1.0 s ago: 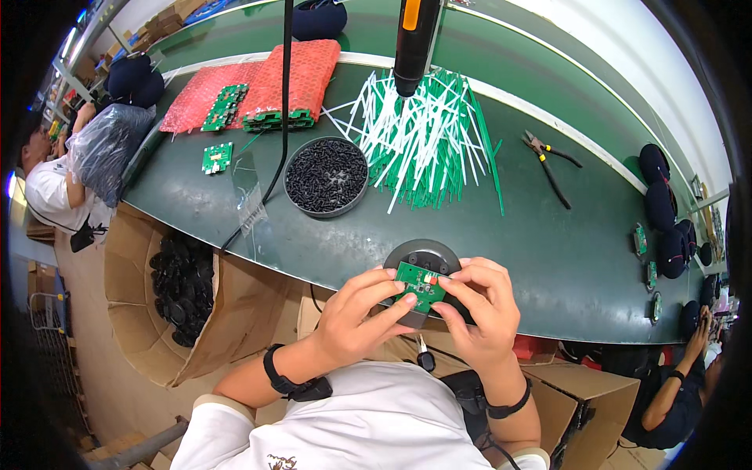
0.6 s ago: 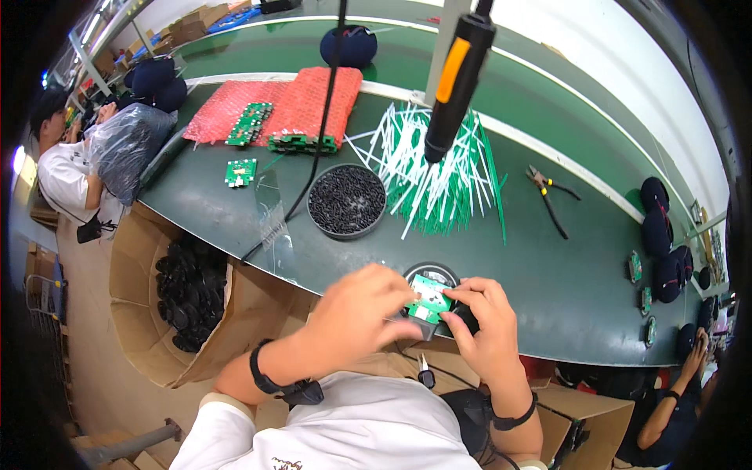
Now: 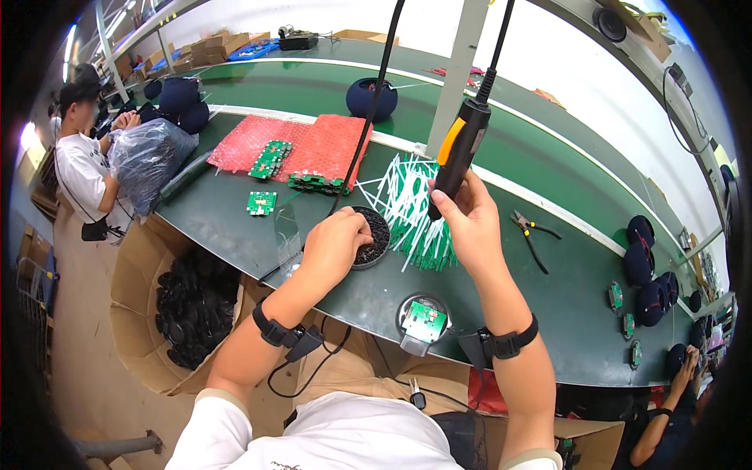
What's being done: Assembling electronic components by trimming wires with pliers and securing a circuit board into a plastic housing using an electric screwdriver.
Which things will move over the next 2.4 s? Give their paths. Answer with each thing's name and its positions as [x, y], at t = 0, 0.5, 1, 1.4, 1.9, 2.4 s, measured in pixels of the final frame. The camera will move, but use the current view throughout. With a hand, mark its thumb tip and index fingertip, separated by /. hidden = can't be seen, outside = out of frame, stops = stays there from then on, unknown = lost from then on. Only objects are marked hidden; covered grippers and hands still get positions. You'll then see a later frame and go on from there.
black and orange electric screwdriver: [458, 155] [496, 222] [503, 234] [503, 240] [496, 247] [493, 249]
left hand: [366, 238]/[361, 233] [398, 296]/[401, 289] [413, 313]/[418, 302] [415, 315]/[418, 302] [415, 324]/[426, 295] [417, 325]/[424, 296]
right hand: [432, 196]/[444, 168] [438, 249]/[448, 228] [441, 237]/[451, 217] [441, 243]/[453, 225] [435, 248]/[450, 233] [428, 252]/[444, 239]

